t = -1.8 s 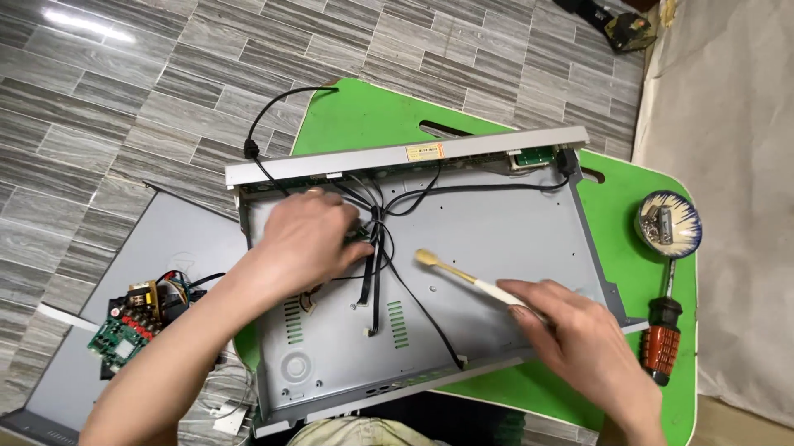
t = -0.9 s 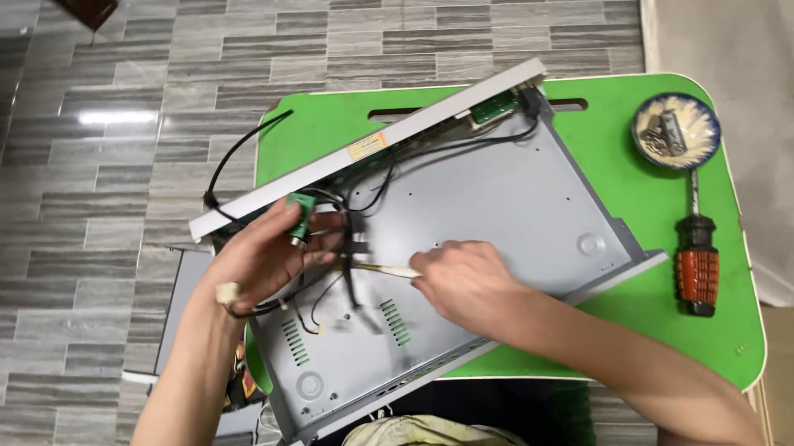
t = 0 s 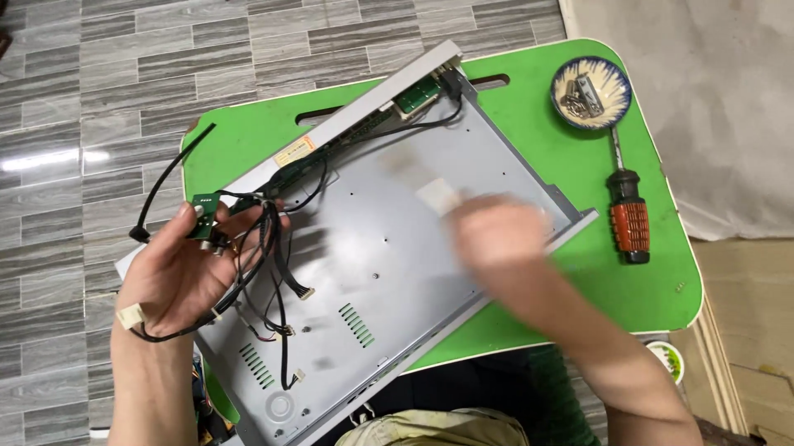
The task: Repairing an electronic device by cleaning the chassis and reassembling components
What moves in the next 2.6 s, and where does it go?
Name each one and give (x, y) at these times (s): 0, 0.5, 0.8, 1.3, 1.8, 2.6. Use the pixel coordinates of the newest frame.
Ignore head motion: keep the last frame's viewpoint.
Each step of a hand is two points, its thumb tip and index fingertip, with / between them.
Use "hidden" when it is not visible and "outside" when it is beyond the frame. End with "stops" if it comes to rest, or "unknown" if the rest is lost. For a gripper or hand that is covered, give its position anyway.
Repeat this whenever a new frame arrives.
white and yellow toothbrush: (432, 190) (521, 160) (503, 145) (483, 133) (527, 176) (595, 168)
black cable bundle with small green circuit board: (248, 248) (251, 243) (252, 241) (253, 242) (271, 254) (284, 275)
left hand: (192, 211)/(223, 217) (188, 213)/(222, 223) (189, 212)/(221, 220) (193, 215)/(218, 219) (243, 237)/(255, 229) (208, 364)/(206, 373)
right hand: (464, 202)/(475, 227) (549, 187)/(551, 193) (526, 162)/(513, 183) (507, 151)/(514, 175) (551, 182)/(571, 223) (618, 202)/(617, 183)

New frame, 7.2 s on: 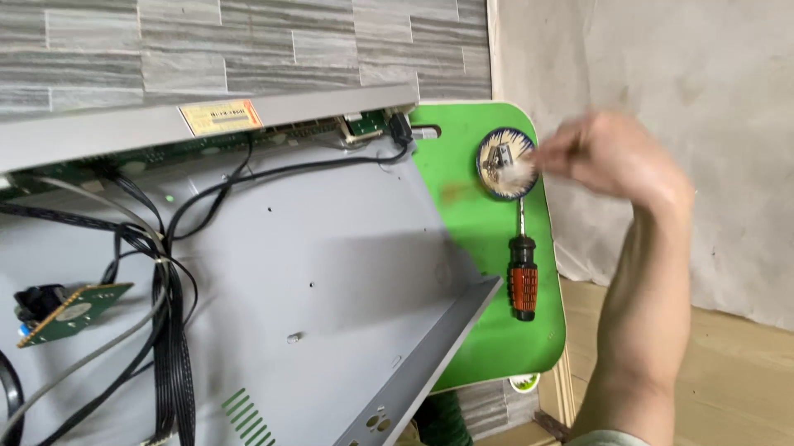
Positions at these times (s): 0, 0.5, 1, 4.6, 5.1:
white and yellow toothbrush: (502, 177) (434, 300) (472, 218) (439, 177) (500, 249)
right hand: (529, 174)/(519, 166) (482, 286)/(467, 283) (499, 261)/(491, 257) (473, 209)/(448, 178) (535, 270)/(507, 243)

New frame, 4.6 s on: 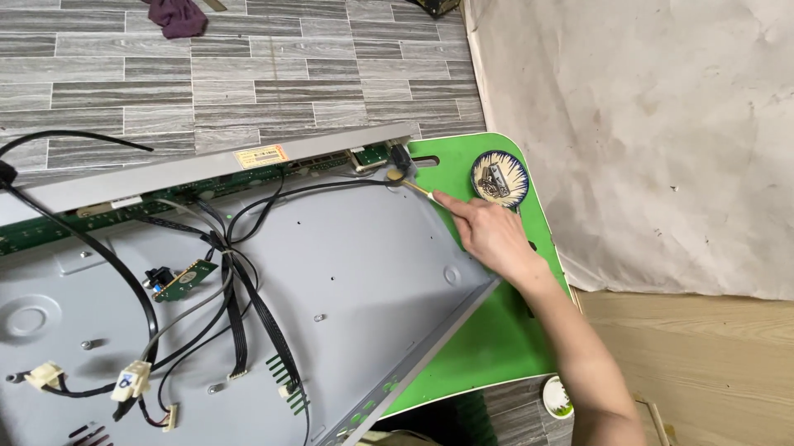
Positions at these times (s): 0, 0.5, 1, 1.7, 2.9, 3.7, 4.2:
gray metal device chassis: hidden hidden (251, 298) (272, 314) (310, 312) (298, 316) (303, 313)
white and yellow toothbrush: (428, 196) (484, 247) (493, 277) (478, 272) (430, 166) (361, 313) (510, 255)
right hand: (458, 218)/(436, 196) (515, 261)/(490, 242) (526, 282)/(504, 273) (519, 281)/(497, 268) (445, 202)/(435, 172) (402, 315)/(379, 302) (513, 280)/(518, 272)

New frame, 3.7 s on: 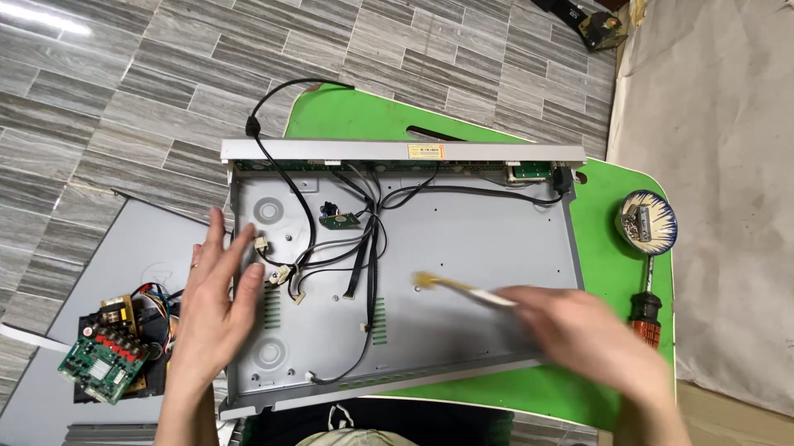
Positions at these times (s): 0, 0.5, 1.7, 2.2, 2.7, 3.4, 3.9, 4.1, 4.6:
gray metal device chassis: (403, 273) (395, 274) (427, 271) (431, 278) stops
white and yellow toothbrush: (478, 294) (641, 302) (625, 372) (564, 331) (526, 268) (478, 251) (422, 222) (402, 226) (314, 293)
black cable bundle with small green circuit board: (351, 242) (351, 242) (351, 242) (351, 242) (374, 230) (351, 175) (358, 143) (357, 136) (367, 131)
left hand: (259, 269)/(249, 224) (250, 272)/(240, 231) (272, 245)/(269, 198) (380, 308)/(370, 263) (368, 282)/(385, 255) (393, 203)/(403, 207) (408, 174)/(413, 184) (402, 169)/(406, 181) (371, 144)/(409, 160)
right hand: (524, 312)/(499, 290) (638, 327)/(640, 322) (593, 400)/(611, 378) (591, 364)/(579, 333) (553, 309)/(540, 264) (501, 302)/(491, 256) (452, 276)/(434, 228) (427, 290)/(410, 236) (355, 330)/(327, 283)

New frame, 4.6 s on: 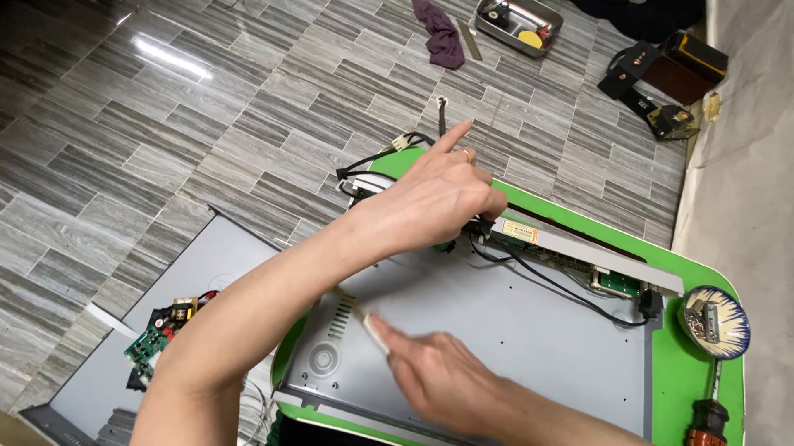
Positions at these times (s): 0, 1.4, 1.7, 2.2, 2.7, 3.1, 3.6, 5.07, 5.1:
white and yellow toothbrush: (367, 322) (446, 297) (411, 257) (392, 315) (366, 392) (382, 359) (404, 265) (432, 337) (445, 345)
black cable bundle with small green circuit board: (440, 186) (447, 191) (444, 191) (442, 193) (436, 196) (437, 195) (437, 198) (446, 235) (443, 237)
left hand: (445, 198)/(476, 216) (441, 197)/(476, 212) (466, 201)/(484, 214) (445, 196)/(475, 215) (436, 199)/(462, 218) (441, 201)/(470, 219) (451, 201)/(472, 218) (420, 235)/(444, 248) (416, 247)/(436, 258)
right hand: (399, 366)/(380, 316) (474, 361)/(460, 306) (434, 308)/(417, 259) (390, 313)/(379, 256) (421, 410)/(378, 386) (423, 343)/(394, 337) (423, 288)/(410, 270) (473, 368)/(439, 333) (489, 374)/(453, 341)

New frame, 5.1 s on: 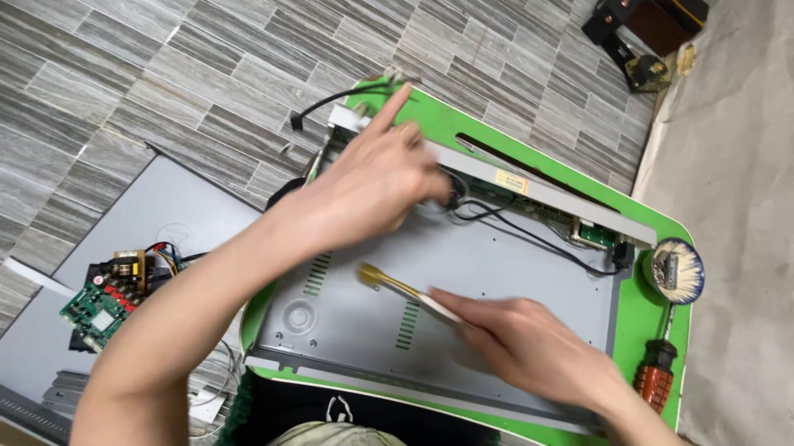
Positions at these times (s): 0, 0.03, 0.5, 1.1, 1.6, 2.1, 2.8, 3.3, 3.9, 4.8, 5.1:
gray metal device chassis: (453, 273) (453, 273) (456, 283) (433, 281) (418, 276) (416, 264) (443, 276) (482, 279) stops
white and yellow toothbrush: (419, 296) (433, 303) (505, 182) (632, 257) (452, 189) (665, 358) (652, 389) (673, 398) (503, 246) (605, 325) (586, 327)
black cable bundle with small green circuit board: (434, 186) (431, 188) (414, 212) stops
left hand: (410, 186)/(436, 202) (404, 200)/(426, 212) (385, 336)/(392, 309) (293, 244)/(279, 189) (299, 236)/(293, 186) (306, 217)/(299, 175) (311, 206)/(313, 170) (295, 202)/(305, 184) (365, 311)/(365, 288) (357, 308)/(352, 287) (354, 308)/(351, 286)
right hand: (464, 327)/(427, 292) (479, 332)/(441, 300) (529, 255)/(521, 199) (629, 311)/(640, 271) (488, 231)/(480, 192) (685, 408)/(680, 376) (660, 427)/(665, 402) (657, 435)/(667, 410) (537, 273)/(532, 248) (619, 363)/(615, 343) (601, 361)/(596, 342)

